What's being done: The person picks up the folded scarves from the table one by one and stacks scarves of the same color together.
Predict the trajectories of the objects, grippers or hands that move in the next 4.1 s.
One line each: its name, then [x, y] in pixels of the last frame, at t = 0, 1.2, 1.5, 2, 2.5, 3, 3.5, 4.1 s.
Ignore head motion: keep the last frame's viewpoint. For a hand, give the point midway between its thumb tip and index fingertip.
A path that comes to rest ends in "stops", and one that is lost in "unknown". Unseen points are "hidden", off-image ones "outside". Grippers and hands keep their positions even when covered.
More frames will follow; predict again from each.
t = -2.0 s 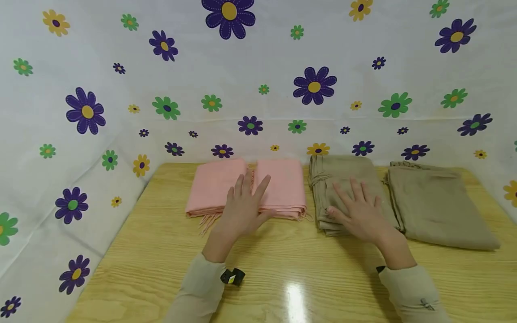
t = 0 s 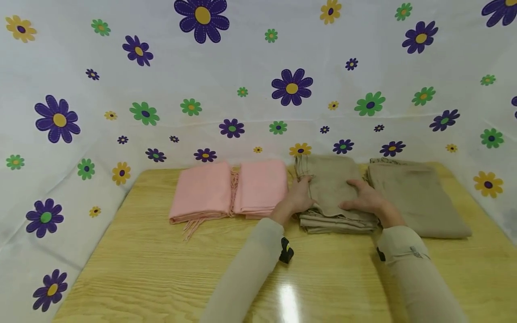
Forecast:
left hand: [303, 187] [305, 194] [305, 194] [308, 196] [307, 200] [304, 196] stops
right hand: [330, 190] [333, 183] [334, 183] [335, 185] [337, 181] [337, 181] [338, 178] [341, 183]

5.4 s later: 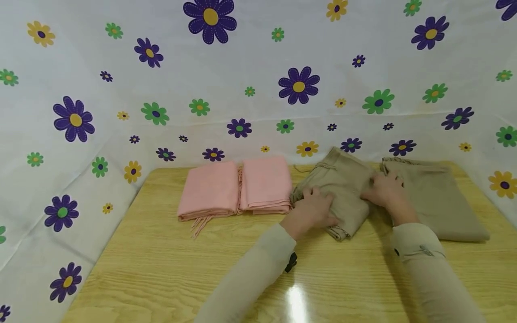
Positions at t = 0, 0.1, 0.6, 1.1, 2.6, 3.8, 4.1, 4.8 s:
folded beige scarf: [338, 191] [338, 191] [338, 191] [338, 193] [345, 188] [351, 187] [351, 184] [343, 214]
left hand: [325, 204] [325, 204] [324, 207] [318, 208] [305, 183] [307, 172] [304, 166] [297, 194]
right hand: [353, 183] [350, 180] [350, 177] [357, 182] [365, 174] [367, 172] [371, 173] [357, 199]

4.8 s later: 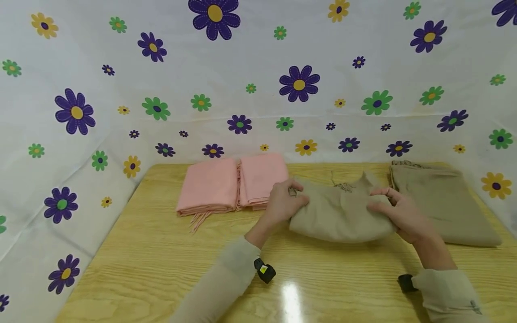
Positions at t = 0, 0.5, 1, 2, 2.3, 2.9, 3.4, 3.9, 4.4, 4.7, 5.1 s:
folded beige scarf: [340, 212] [345, 218] [344, 207] [280, 224] [267, 241] [242, 251] [240, 256] stops
left hand: [295, 191] [308, 208] [296, 190] [234, 211] [223, 225] [205, 233] [203, 240] [200, 239] [200, 237] [199, 237] [191, 217]
right hand: [354, 197] [352, 205] [361, 198] [306, 223] [292, 237] [268, 247] [265, 250] [267, 249] [268, 249] [268, 249] [284, 228]

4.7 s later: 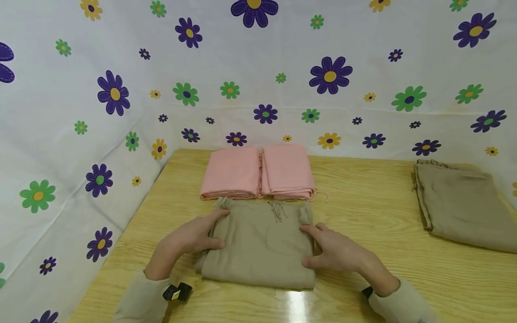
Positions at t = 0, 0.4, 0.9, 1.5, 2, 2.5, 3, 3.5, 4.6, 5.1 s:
folded pink fringed scarf: [288, 170] [288, 170] [288, 170] [289, 170] [293, 170] [295, 170] [297, 170] [298, 171] [305, 173] [309, 176]
left hand: [222, 222] [216, 202] [259, 172] [272, 175] [270, 171] [278, 175] [278, 171] [282, 175] [281, 171] [283, 170]
right hand: [290, 238] [307, 219] [302, 180] [292, 178] [295, 179] [293, 174] [298, 174] [303, 175] [309, 171] [311, 169]

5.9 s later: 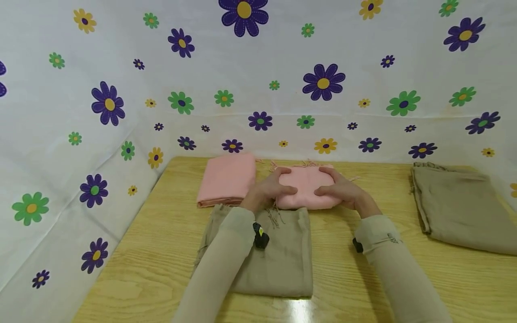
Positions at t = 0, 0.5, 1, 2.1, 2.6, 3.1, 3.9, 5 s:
folded pink fringed scarf: [306, 188] [320, 191] [341, 197] [368, 221] [370, 247] [365, 251] stops
left hand: [284, 178] [297, 182] [317, 186] [339, 206] [342, 230] [335, 239] stops
right hand: [305, 178] [318, 181] [337, 187] [363, 209] [365, 232] [360, 238] [360, 242] [361, 243]

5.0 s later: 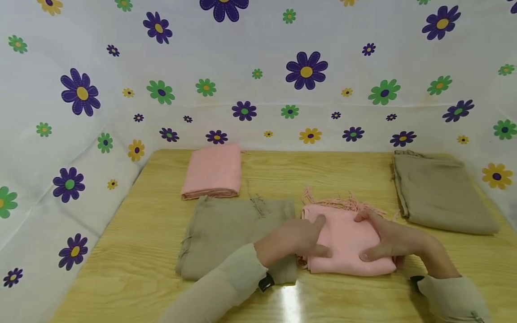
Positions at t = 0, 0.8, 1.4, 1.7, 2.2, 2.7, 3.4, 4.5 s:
left hand: [316, 229] [314, 228] [316, 228] [317, 228] [316, 228] [313, 227] [268, 188] [189, 173]
right hand: [344, 231] [343, 231] [344, 230] [345, 230] [345, 231] [350, 228] [350, 204] [238, 173]

